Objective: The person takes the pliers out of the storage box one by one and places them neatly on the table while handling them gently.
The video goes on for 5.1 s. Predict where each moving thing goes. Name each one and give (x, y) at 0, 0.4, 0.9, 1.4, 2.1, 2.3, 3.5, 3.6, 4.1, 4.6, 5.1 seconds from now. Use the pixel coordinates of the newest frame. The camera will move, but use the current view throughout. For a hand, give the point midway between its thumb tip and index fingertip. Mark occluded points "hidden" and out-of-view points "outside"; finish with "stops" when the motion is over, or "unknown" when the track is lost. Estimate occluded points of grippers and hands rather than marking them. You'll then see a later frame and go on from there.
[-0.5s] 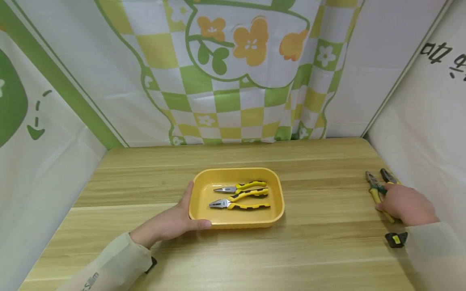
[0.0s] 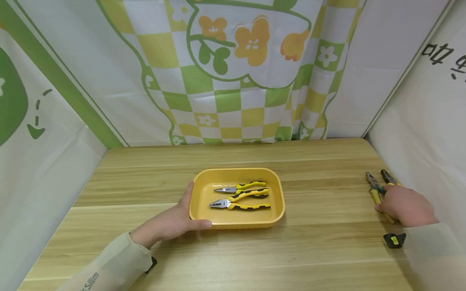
yellow and black combination pliers: (239, 203) (239, 203) (239, 203) (239, 203) (239, 203) (239, 203) (239, 204) (238, 205) (236, 203) (237, 195) (240, 185)
right hand: (370, 198) (357, 181) (313, 158) (265, 166) (252, 188) (252, 187) (251, 195) (248, 197) (249, 197) (251, 193) (251, 185)

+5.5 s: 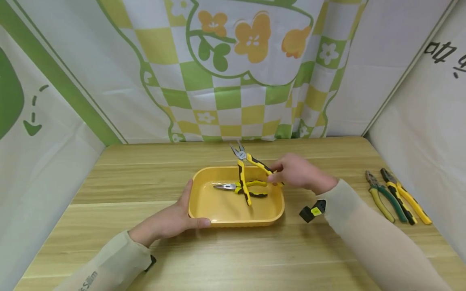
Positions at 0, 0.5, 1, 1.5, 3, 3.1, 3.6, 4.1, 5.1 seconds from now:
yellow and black combination pliers: (250, 168) (280, 162) (309, 170) (309, 189) (322, 188) (331, 188) (358, 189) (362, 189) hidden
right hand: (262, 178) (286, 177) (315, 183) (319, 199) (312, 194) (319, 194) (347, 196) (352, 196) (304, 158)

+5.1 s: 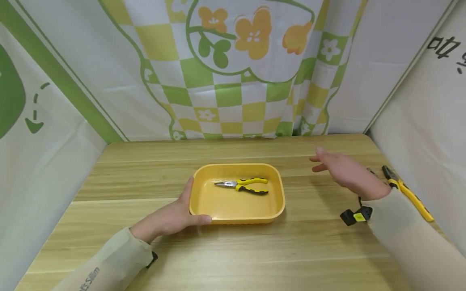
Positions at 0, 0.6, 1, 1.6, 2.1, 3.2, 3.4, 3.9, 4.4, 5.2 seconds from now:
yellow and black needle-nose pliers: (242, 185) (242, 185) (242, 185) (242, 185) (240, 189) (236, 195) (237, 193) (237, 192) (238, 190) (253, 164)
right hand: (305, 155) (249, 165) (239, 180) (242, 187) (243, 192) (244, 192) (245, 189) (245, 185) (246, 186) (260, 169)

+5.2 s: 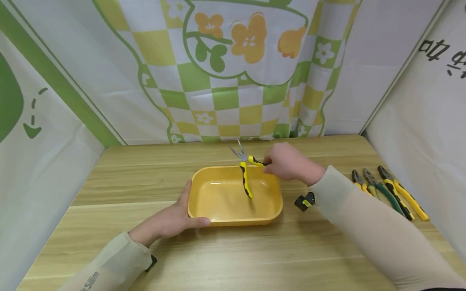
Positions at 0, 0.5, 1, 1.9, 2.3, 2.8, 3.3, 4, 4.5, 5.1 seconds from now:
yellow and black needle-nose pliers: (250, 166) (286, 155) (304, 178) (305, 193) (302, 194) (303, 192) (329, 193) (345, 197) stops
right hand: (258, 171) (291, 165) (312, 188) (316, 201) (292, 193) (291, 205) (318, 208) (333, 209) stops

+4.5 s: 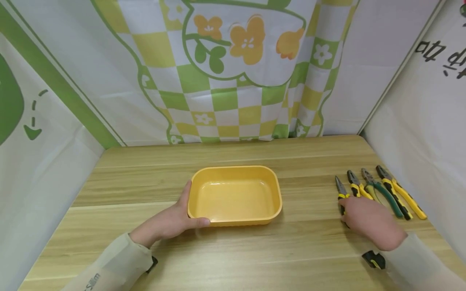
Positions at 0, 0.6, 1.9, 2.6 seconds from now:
right hand: (331, 210) (331, 209) (326, 202) (301, 176)

